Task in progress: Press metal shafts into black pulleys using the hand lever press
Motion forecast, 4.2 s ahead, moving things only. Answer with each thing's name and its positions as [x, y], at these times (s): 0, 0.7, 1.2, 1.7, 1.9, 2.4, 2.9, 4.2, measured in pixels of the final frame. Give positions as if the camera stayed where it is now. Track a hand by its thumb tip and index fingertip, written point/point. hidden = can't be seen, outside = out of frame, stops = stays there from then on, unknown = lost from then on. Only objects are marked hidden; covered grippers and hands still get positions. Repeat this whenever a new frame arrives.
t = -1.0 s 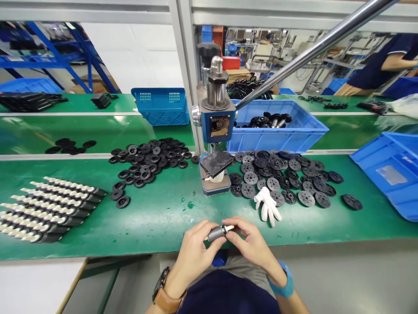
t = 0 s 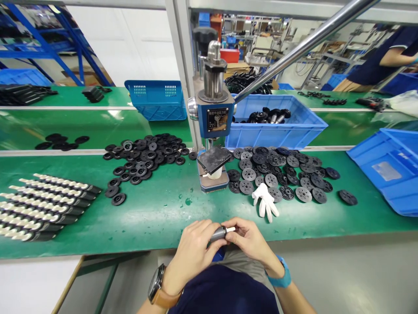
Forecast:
metal shaft with white tips: [219, 233] [219, 235] [214, 232] [210, 230] [208, 226] [212, 223] [213, 224] [208, 210]
large black perforated pulley disc: [234, 187] [234, 187] [234, 187] [234, 187] [234, 187] [234, 187] [234, 187] [233, 199]
white work glove: [265, 201] [265, 201] [265, 201] [265, 201] [265, 201] [263, 197] [264, 190] [269, 202]
left hand: [225, 238]/[221, 234] [225, 238]/[225, 235] [223, 237]/[221, 229] [211, 227]/[215, 236] [207, 215]/[214, 225] [215, 219]/[217, 221] [216, 219]/[217, 222] [220, 205]/[218, 202]
right hand: [224, 236]/[220, 228] [229, 235]/[221, 230] [200, 218]/[197, 211] unknown

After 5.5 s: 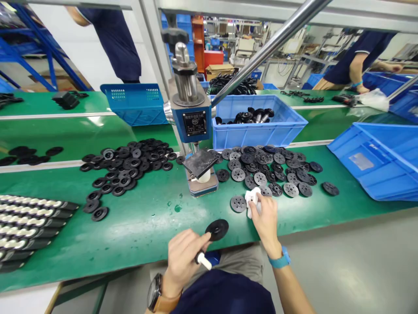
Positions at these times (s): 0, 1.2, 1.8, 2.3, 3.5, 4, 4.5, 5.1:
metal shaft with white tips: [199, 257] [191, 228] [193, 224] [192, 229] [188, 231] [188, 230] [193, 229] [204, 234]
large black perforated pulley disc: [217, 229] [205, 220] [205, 215] [205, 217] [202, 223] [206, 222] [212, 222] [207, 216]
white work glove: [253, 199] [210, 222] [214, 222] [212, 223] [212, 227] [215, 223] [249, 191] [249, 191]
left hand: [207, 239]/[212, 237] [207, 221]/[202, 228] [208, 218]/[203, 224] [206, 221]/[203, 225] [204, 225]/[198, 233] [202, 225]/[198, 232] [206, 223]/[202, 229] [214, 232]/[213, 239]
right hand: [251, 200]/[255, 194] [214, 224]/[210, 225] [216, 217]/[213, 216] [213, 221]/[212, 221] [207, 228]/[203, 214] [217, 218]/[208, 210] [216, 213]/[213, 209] [214, 222]/[206, 214]

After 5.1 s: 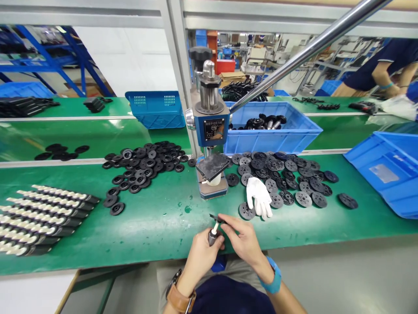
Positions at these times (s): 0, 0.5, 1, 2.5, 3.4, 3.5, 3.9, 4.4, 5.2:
metal shaft with white tips: [213, 236] [212, 241] [201, 242] [147, 248] [177, 236] [189, 233] hidden hidden hidden
large black perforated pulley disc: [217, 219] [216, 225] [203, 228] [148, 247] [177, 236] [189, 233] [210, 244] [212, 259] [211, 267]
small black pulley: [117, 208] [117, 208] [117, 208] [117, 208] [179, 210] [195, 222] [216, 248] [216, 261] [213, 269]
left hand: [223, 235]/[222, 243] [221, 240]/[220, 245] [209, 243]/[210, 248] [160, 230]/[164, 236] [185, 229]/[181, 226] [198, 231]/[193, 224] [223, 258]/[218, 239] [224, 273]/[218, 254] [226, 261]/[217, 261]
right hand: [223, 225]/[216, 216] [224, 234]/[217, 226] [211, 238]/[203, 230] [136, 217]/[136, 212] [179, 217]/[175, 196] [196, 228]/[191, 204] [217, 257]/[208, 232] [219, 269]/[205, 248] [217, 280]/[202, 263]

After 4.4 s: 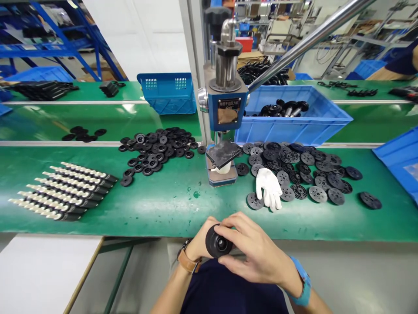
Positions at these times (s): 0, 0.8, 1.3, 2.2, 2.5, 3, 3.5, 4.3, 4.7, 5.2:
metal shaft with white tips: hidden hidden hidden hidden hidden hidden hidden hidden [218, 226] [208, 143]
large black perforated pulley disc: [218, 242] [217, 248] [217, 249] hidden hidden [218, 248] [218, 252] [219, 251] [227, 222] [214, 152]
small black pulley: [222, 243] [219, 251] [219, 251] hidden hidden [222, 249] [222, 254] [221, 252] [234, 223] hidden
left hand: [229, 255]/[223, 237] [231, 245]/[222, 243] [231, 252]/[225, 246] [235, 244]/[242, 233] [231, 247]/[238, 238] [235, 256]/[238, 233] [236, 262]/[238, 239] [237, 263]/[239, 237] [217, 226]/[220, 222] [219, 144]/[212, 150]
right hand: [225, 251]/[212, 231] [222, 261]/[208, 244] [223, 260]/[208, 246] [216, 251]/[204, 223] [209, 251]/[203, 227] [212, 292]/[207, 225] [208, 293]/[205, 232] [209, 290]/[206, 230] [232, 240]/[227, 206] [269, 162]/[278, 136]

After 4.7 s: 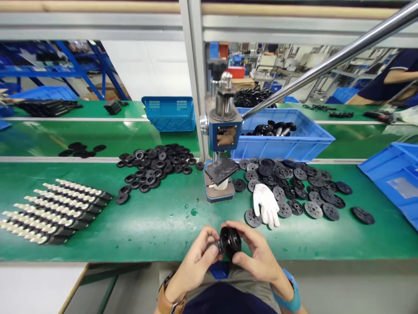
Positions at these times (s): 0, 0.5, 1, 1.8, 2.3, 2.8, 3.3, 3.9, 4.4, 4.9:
metal shaft with white tips: [217, 246] [208, 162] [218, 160] [220, 159] [219, 158] hidden hidden [215, 200] [221, 216] [219, 219]
large black perforated pulley disc: [226, 242] [213, 170] [219, 167] [221, 165] [220, 165] [220, 164] [218, 165] [212, 198] [219, 215] [233, 221]
small black pulley: [233, 242] hidden hidden hidden hidden hidden hidden [214, 200] [221, 216] [237, 222]
steel press lever with red knob: [330, 63] [330, 63] [327, 68] [298, 96] [292, 114] [285, 134] [278, 156] [335, 61] stops
left hand: [216, 246]/[219, 242] [218, 163]/[211, 169] [224, 161]/[220, 167] [226, 162]/[221, 166] [226, 162]/[222, 165] [226, 162]/[222, 166] [225, 163]/[223, 164] [203, 185]/[211, 186] [212, 207]/[218, 206] [221, 217]/[223, 210]
right hand: [232, 262]/[226, 224] [264, 181]/[270, 158] unknown

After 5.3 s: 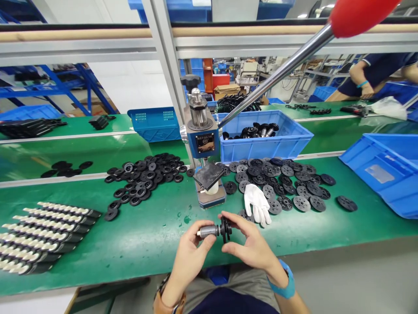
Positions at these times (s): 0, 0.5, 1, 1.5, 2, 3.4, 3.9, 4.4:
metal shaft with white tips: [209, 231] [211, 244] [206, 242] [208, 245] [207, 237] hidden hidden hidden
large black perforated pulley disc: [223, 230] [223, 243] [218, 239] [221, 243] [219, 234] hidden hidden hidden
small black pulley: [228, 230] [227, 243] [223, 238] [226, 242] [224, 233] hidden hidden hidden
left hand: [216, 232]/[215, 225] [213, 246]/[215, 243] [210, 244]/[211, 239] [211, 247]/[213, 241] [212, 241]/[213, 234] [81, 212]/[73, 210] [53, 245]/[54, 249] [97, 244]/[100, 243]
right hand: [221, 248]/[221, 212] [223, 269]/[217, 227] [241, 231]/[225, 208] [220, 269]/[215, 224] [234, 238]/[225, 210] unknown

